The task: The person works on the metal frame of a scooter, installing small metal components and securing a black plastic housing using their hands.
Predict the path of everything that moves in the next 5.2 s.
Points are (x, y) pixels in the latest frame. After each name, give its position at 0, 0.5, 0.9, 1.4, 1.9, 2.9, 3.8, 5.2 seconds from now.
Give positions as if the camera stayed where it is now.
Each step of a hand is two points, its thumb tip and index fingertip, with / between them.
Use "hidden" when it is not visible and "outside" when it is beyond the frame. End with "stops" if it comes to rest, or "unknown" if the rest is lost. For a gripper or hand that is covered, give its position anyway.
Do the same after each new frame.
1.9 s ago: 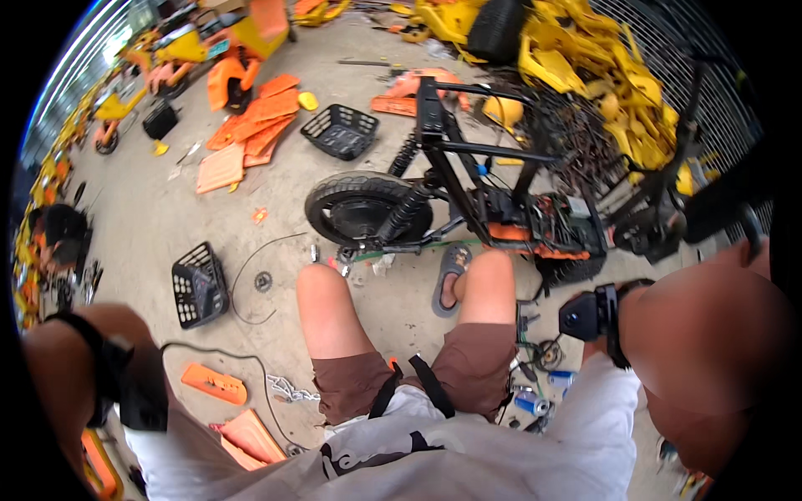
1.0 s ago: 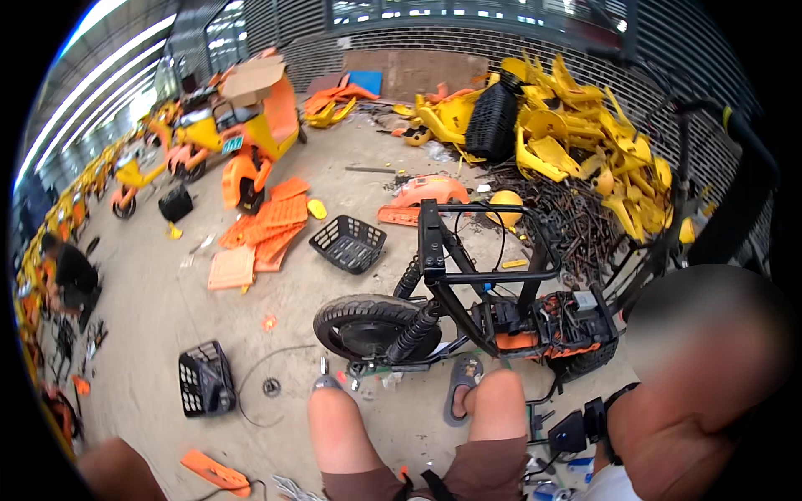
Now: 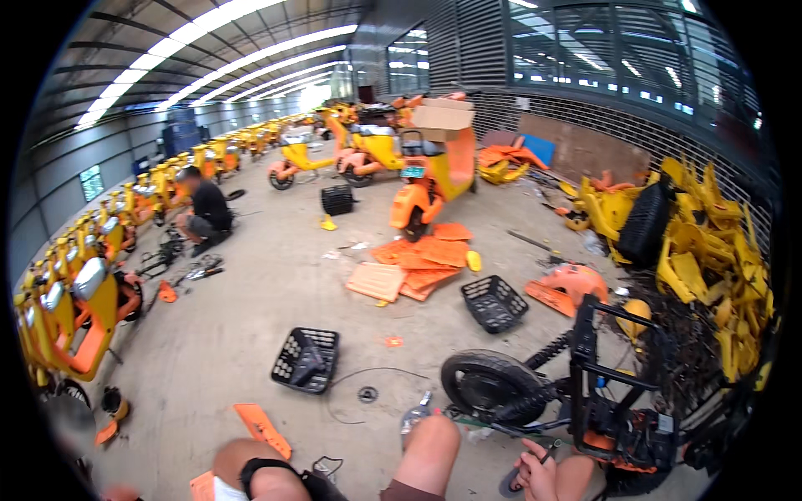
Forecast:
thin metal hand tool: (549, 453) (548, 456) (602, 374) (593, 348) (594, 349) (591, 348) (588, 348) (597, 352)
right hand: (524, 455)/(525, 443) (556, 444)/(554, 428) (610, 387)/(605, 372) (605, 359)/(593, 348) (604, 354)/(590, 348) (575, 364)/(584, 343) (572, 362)/(590, 337) (579, 366)/(610, 362)

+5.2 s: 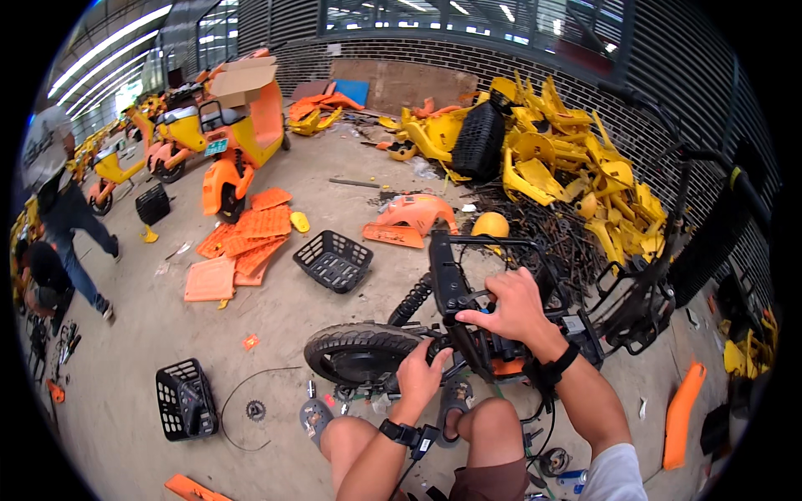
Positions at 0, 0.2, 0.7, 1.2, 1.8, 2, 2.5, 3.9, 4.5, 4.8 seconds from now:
thin metal hand tool: (479, 296) (477, 291) (483, 272) (476, 269) (480, 277) (478, 265) hidden (402, 258) (431, 293) (447, 316)
left hand: (451, 349)/(433, 339) (451, 347)/(432, 337) (444, 360)/(428, 338) (418, 367)/(410, 356) (429, 371)/(425, 364) (426, 370)/(423, 364) (420, 376)/(416, 367) (419, 375)/(414, 365) (415, 377)/(411, 368) (413, 378)/(408, 367)
right hand: (463, 319)/(500, 302) (464, 317)/(498, 299) (470, 271)/(483, 282) (459, 275)/(480, 280) (472, 275)/(487, 277) (469, 278)/(479, 271) (464, 282)/(492, 268) (433, 276)/(428, 265) (432, 305)/(437, 295) (452, 312)/(449, 304)

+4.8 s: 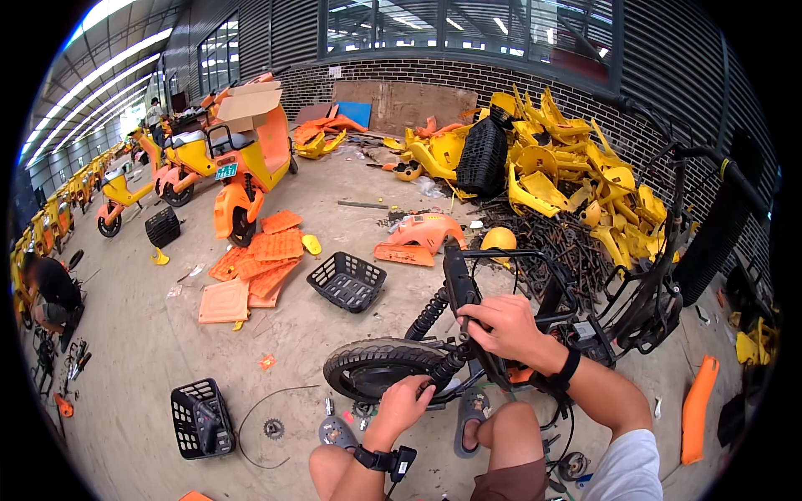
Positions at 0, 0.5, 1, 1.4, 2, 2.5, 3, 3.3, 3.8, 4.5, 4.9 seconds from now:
thin metal hand tool: (465, 326) (489, 328) (495, 303) (486, 277) (434, 294) (483, 282) (480, 283) (468, 284) hidden hidden hidden
left hand: (433, 388)/(428, 378) (432, 388)/(427, 378) (434, 390)/(429, 381) (435, 388)/(431, 379) (434, 391)/(429, 382) (443, 390)/(437, 381) (442, 391)/(437, 382) (446, 391)/(441, 382) (449, 392)/(445, 384) (457, 417)/(452, 404) (432, 408)/(431, 403)
right hand: (470, 321)/(466, 314) (477, 322)/(478, 312) (517, 306)/(512, 306) (496, 256)/(497, 266) (424, 302)/(436, 295) (472, 297)/(484, 291) (474, 295)/(478, 288) (465, 294)/(483, 296) (471, 298)/(481, 293) outside outside

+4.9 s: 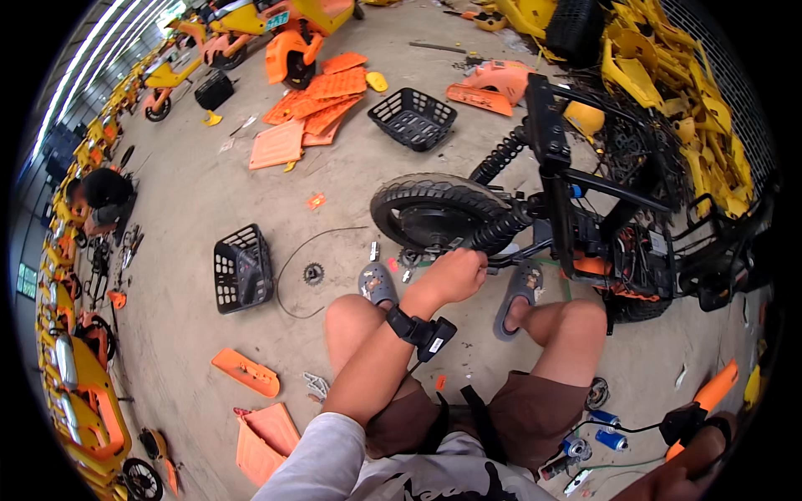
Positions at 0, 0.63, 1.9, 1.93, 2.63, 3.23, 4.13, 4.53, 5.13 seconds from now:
thin metal hand tool: hidden (519, 274) (503, 136) (503, 135) (500, 138) (506, 144) (516, 132) (521, 127) (548, 134)
left hand: (481, 271)/(480, 265) (499, 267)/(521, 277) (505, 140)/(494, 139) (506, 139)/(495, 137) (502, 139)/(487, 136) (498, 160)/(498, 142) (568, 157)/(553, 130) (531, 140)/(526, 132) (555, 152)/(542, 134)
right hand: outside (490, 346)/(490, 329) (519, 232)/(554, 201) (519, 233)/(554, 202) (520, 233)/(554, 201) (522, 226)/(558, 196) (534, 221)/(562, 196) (525, 232)/(560, 198) (535, 224)/(566, 199)

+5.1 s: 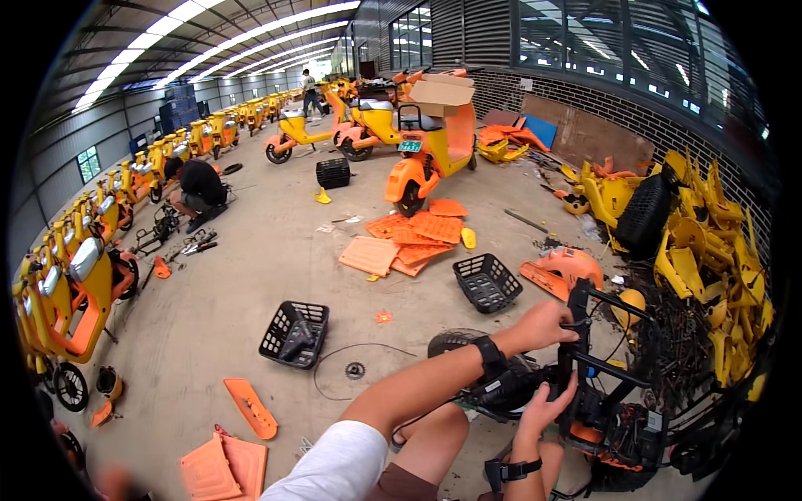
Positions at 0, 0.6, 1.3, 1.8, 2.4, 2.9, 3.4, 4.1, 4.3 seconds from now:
thin metal hand tool: (573, 324) (567, 327) (570, 331) (569, 331) (570, 329) (568, 325) (561, 326) (554, 326) (556, 322)

